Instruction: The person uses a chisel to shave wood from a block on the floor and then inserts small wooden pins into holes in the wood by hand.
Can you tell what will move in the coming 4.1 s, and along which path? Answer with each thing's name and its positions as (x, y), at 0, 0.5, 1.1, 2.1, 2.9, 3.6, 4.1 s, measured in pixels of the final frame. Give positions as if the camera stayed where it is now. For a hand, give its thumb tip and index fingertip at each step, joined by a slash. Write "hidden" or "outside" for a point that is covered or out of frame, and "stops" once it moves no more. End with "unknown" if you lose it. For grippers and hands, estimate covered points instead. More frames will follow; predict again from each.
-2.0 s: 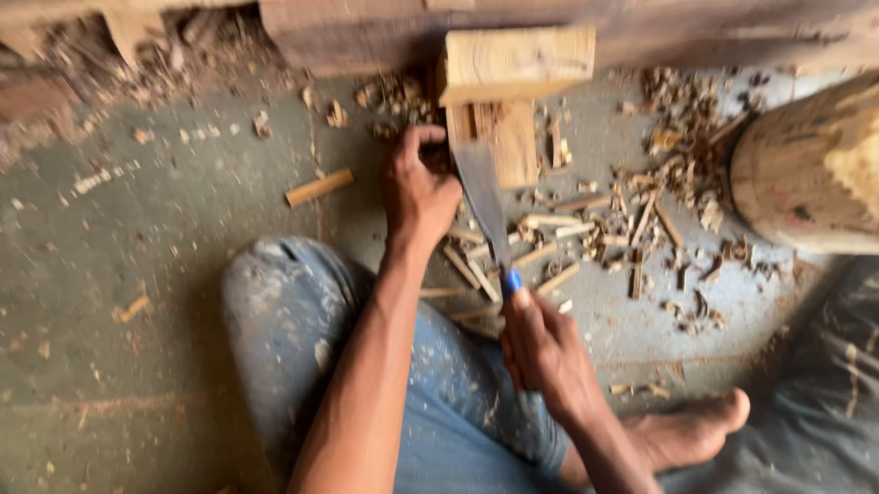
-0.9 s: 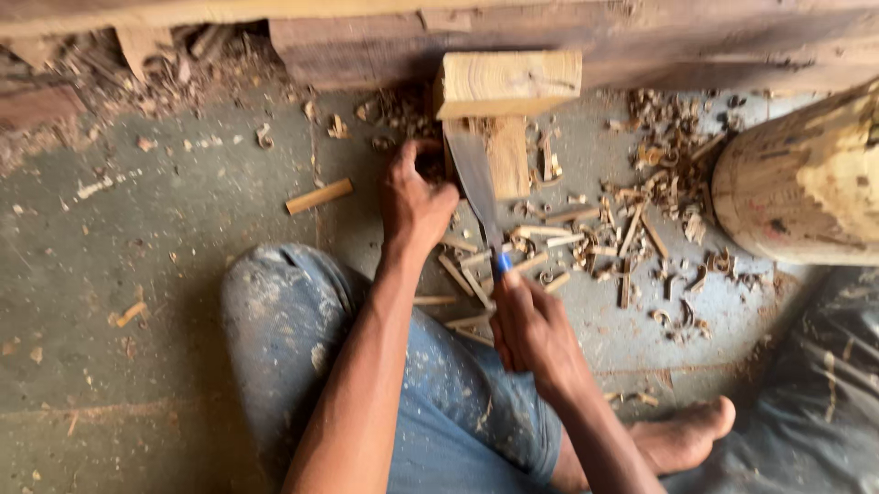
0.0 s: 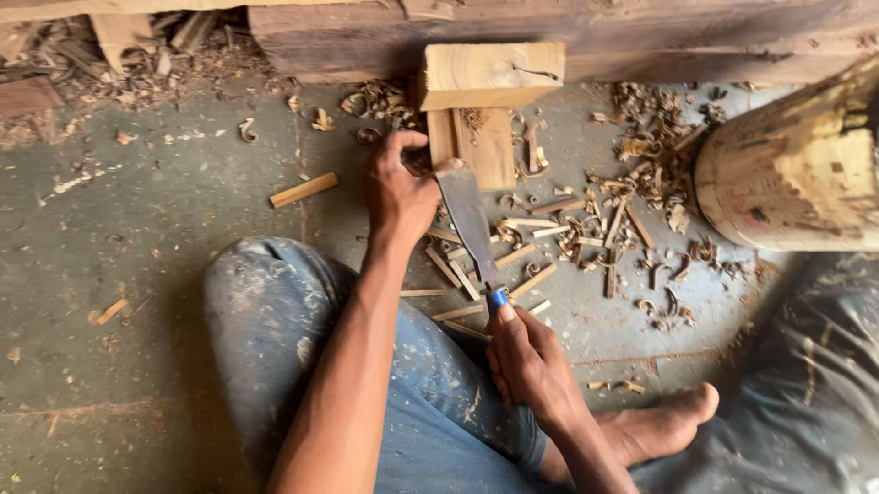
wide chisel with blue collar and wooden handle: (490, 280) (489, 273) (485, 263) (488, 265) (487, 278) (485, 274) (487, 266)
left hand: (457, 166)/(422, 146) (448, 172)/(419, 149) (430, 177)/(423, 147) (451, 160)/(424, 136) (452, 160)/(424, 139) (452, 159)/(421, 138) (435, 177)/(426, 146)
right hand: (505, 307)/(494, 343) (506, 294)/(489, 332) stops

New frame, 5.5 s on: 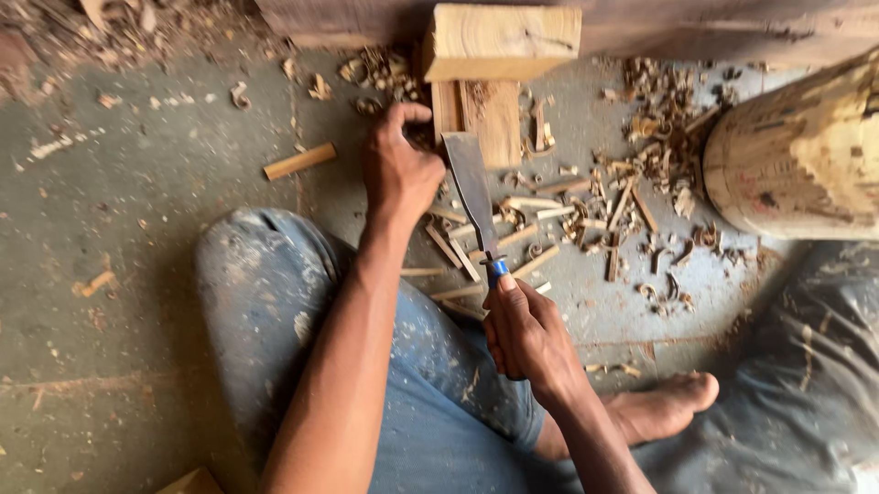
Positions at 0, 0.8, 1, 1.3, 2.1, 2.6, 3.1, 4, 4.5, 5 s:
left hand: (421, 162)/(421, 126) (443, 157)/(422, 128) (448, 156)/(420, 128) (452, 151)/(420, 129) (438, 140)/(420, 119) (450, 145)/(422, 128) (428, 158)/(422, 134) (441, 153)/(422, 138) (441, 142)/(421, 128) (437, 145)/(425, 131)

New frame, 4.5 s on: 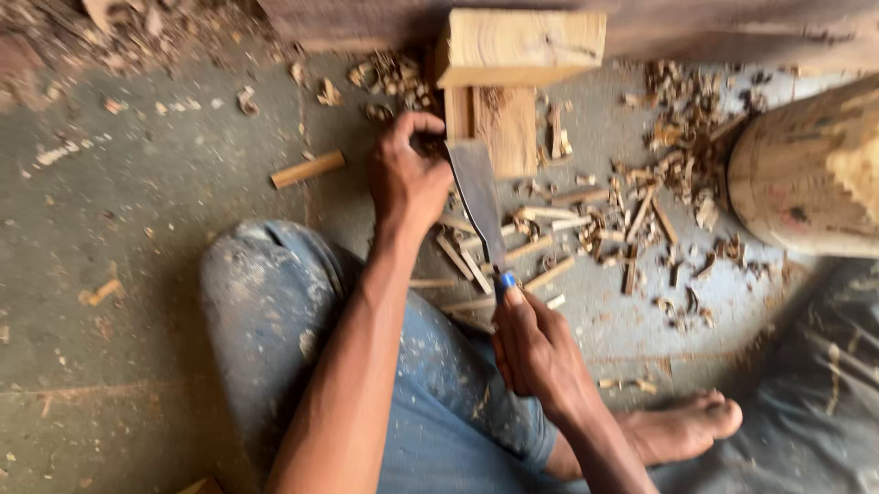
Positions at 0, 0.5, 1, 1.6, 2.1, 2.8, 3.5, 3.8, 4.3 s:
wide chisel with blue collar and wooden handle: (500, 263) (501, 271) (491, 245) (490, 241) (488, 230) (492, 230) (495, 261) (490, 226) (486, 233)
left hand: (454, 146)/(434, 132) (450, 150)/(437, 135) (436, 166)/(437, 136) (441, 161)/(440, 138) (435, 176)/(409, 122) (441, 174)/(418, 128) (434, 184)/(433, 142) (435, 171)/(418, 126) (433, 172)/(429, 136)
right hand: (516, 284)/(498, 326) (512, 284)/(496, 327) (509, 283)/(498, 331) (503, 273)/(494, 315) (501, 259)/(485, 299) (508, 257)/(493, 298) (512, 275)/(491, 323) (512, 254)/(487, 298) (507, 249)/(483, 301)

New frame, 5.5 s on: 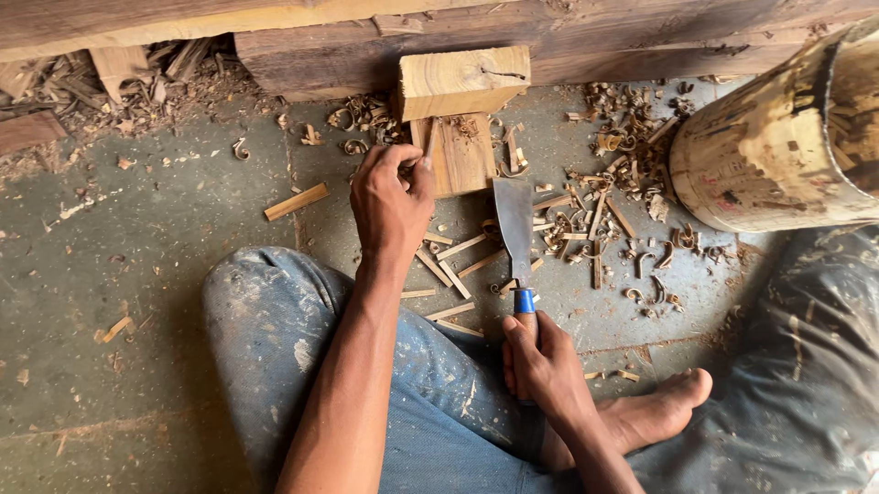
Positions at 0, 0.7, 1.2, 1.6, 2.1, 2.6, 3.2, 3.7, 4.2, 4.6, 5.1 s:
wide chisel with blue collar and wooden handle: (522, 281) (522, 285) (528, 285) (528, 285) (528, 285) (528, 285) (528, 285) (524, 284) (537, 274) (563, 273) (588, 259)
thin brown wooden pin: (430, 141) (430, 194) (539, 336) (526, 312) (542, 327) (538, 316) (490, 212) (446, 137) (448, 144) (445, 126) (437, 141)
left hand: (421, 164)/(418, 157) (433, 213)/(434, 200) (527, 345)/(536, 338) (510, 318)/(516, 306) (523, 329)/(529, 317) (523, 299)/(529, 293) (479, 233)/(479, 229) (441, 156)/(435, 161) (449, 155)/(438, 165) (441, 149)/(439, 150) (457, 239)/(451, 227)
right hand: (509, 318)/(509, 338) (505, 323)/(505, 342) (549, 342)/(541, 327) (623, 333)/(610, 325) (555, 341)/(557, 317) (555, 338)/(545, 320) (570, 297)/(570, 278) (512, 362)/(546, 332) (518, 337)/(530, 322) (550, 337)/(562, 324) (594, 327)/(614, 308)

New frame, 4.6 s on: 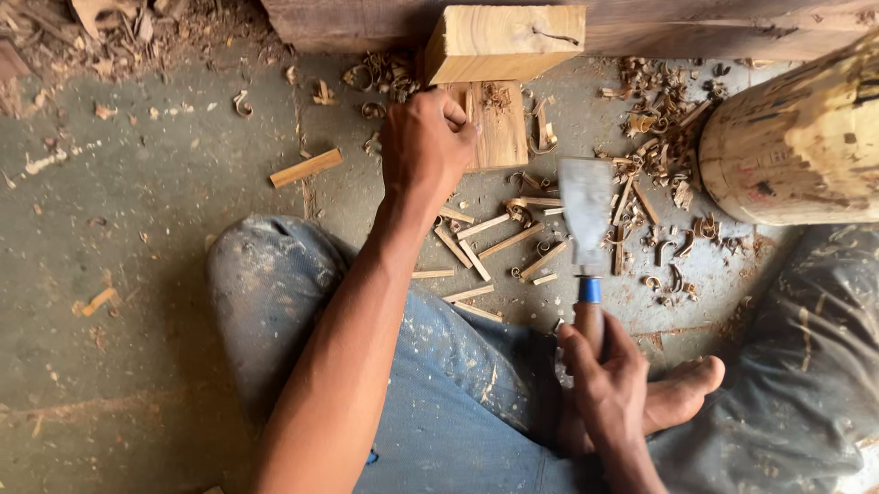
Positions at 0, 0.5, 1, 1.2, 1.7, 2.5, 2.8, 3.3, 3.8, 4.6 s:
wide chisel with blue collar and wooden handle: (588, 270) (611, 257) (611, 257) (611, 257) (611, 257) (611, 257) (611, 257) (611, 257) (611, 257) (608, 270)
thin brown wooden pin: (470, 110) (457, 122) stops
thin pale wooden pin: (483, 225) (489, 226) (451, 162) (446, 156) (456, 175) (474, 160) (475, 160) (468, 150) (468, 148) (471, 139)
left hand: (462, 134)/(461, 135) (476, 230)/(471, 217) (444, 177)/(447, 170) (434, 162)/(440, 147) (429, 181)/(436, 166) (443, 174)/(423, 109) (465, 175)/(431, 118) (454, 156)/(453, 142) (443, 150)/(451, 134) (462, 148)/(447, 138)
right hand: (568, 334)/(577, 320) (609, 325)/(629, 306) (605, 327)/(637, 302) (570, 288)/(588, 262) (472, 144)/(490, 146) (517, 158)/(523, 174) (570, 242)/(577, 242) (474, 122)/(492, 137) (469, 130)/(487, 146) (567, 333)/(618, 312)

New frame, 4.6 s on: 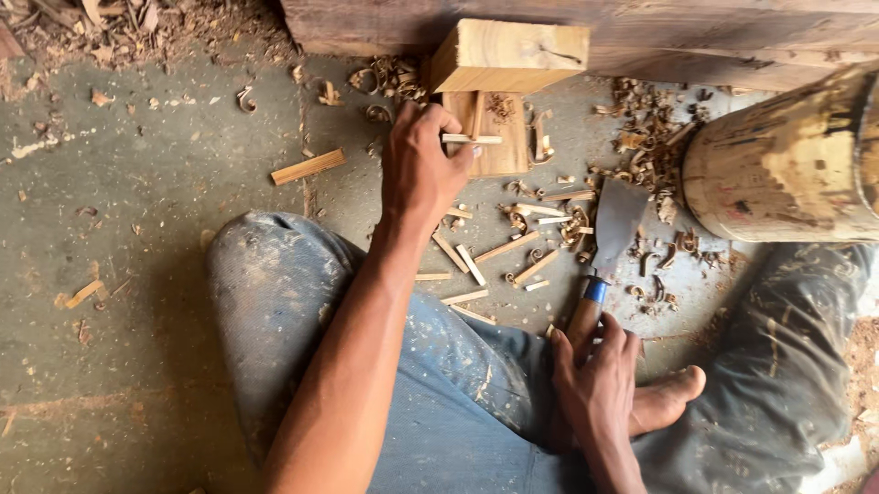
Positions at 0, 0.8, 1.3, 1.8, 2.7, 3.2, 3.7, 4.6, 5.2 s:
wide chisel with blue collar and wooden handle: (600, 273) (509, 269) (506, 260) (504, 245) (433, 207) (448, 237) (461, 262) (509, 278) (509, 275)
thin pale wooden pin: (472, 139) (476, 138) (476, 141) (473, 136) (414, 152) (388, 160) (388, 164) (492, 159) (490, 159)
left hand: (466, 147)/(451, 136) (431, 145)/(427, 121) (422, 155)/(430, 121) (447, 149)/(428, 125) unknown
right hand: (560, 333)/(609, 314) (515, 325)/(521, 284) (521, 305)/(516, 271) (515, 271)/(505, 241) (604, 286)/(573, 262) unknown

